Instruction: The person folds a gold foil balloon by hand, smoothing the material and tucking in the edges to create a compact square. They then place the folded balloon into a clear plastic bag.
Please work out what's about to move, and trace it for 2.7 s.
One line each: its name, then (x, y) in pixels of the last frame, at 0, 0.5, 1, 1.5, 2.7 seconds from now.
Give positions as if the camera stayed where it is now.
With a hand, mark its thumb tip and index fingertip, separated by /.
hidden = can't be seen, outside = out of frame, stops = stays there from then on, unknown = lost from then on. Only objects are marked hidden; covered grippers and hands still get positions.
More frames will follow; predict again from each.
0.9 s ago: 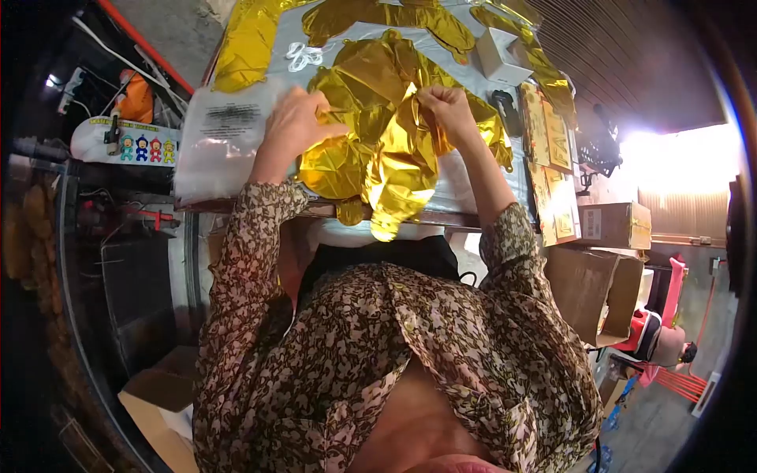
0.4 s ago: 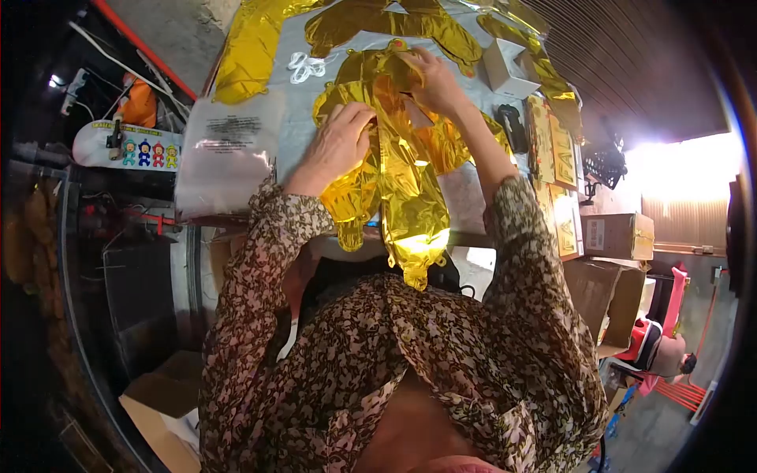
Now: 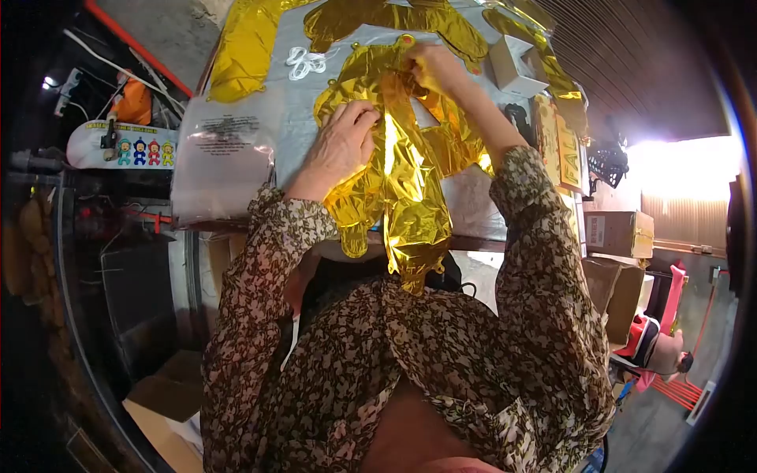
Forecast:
gold foil letter A balloon: (388, 148) (378, 158) (386, 140) (402, 133) (420, 128)
left hand: (369, 132)/(374, 115) (359, 129)/(368, 113) (354, 126)/(365, 113) (370, 159)/(348, 143) (373, 137)/(371, 137)
right hand: (418, 69)/(408, 57) (378, 165)/(395, 138) (424, 169)/(423, 155) (489, 148)/(483, 154) (513, 155)/(513, 161)

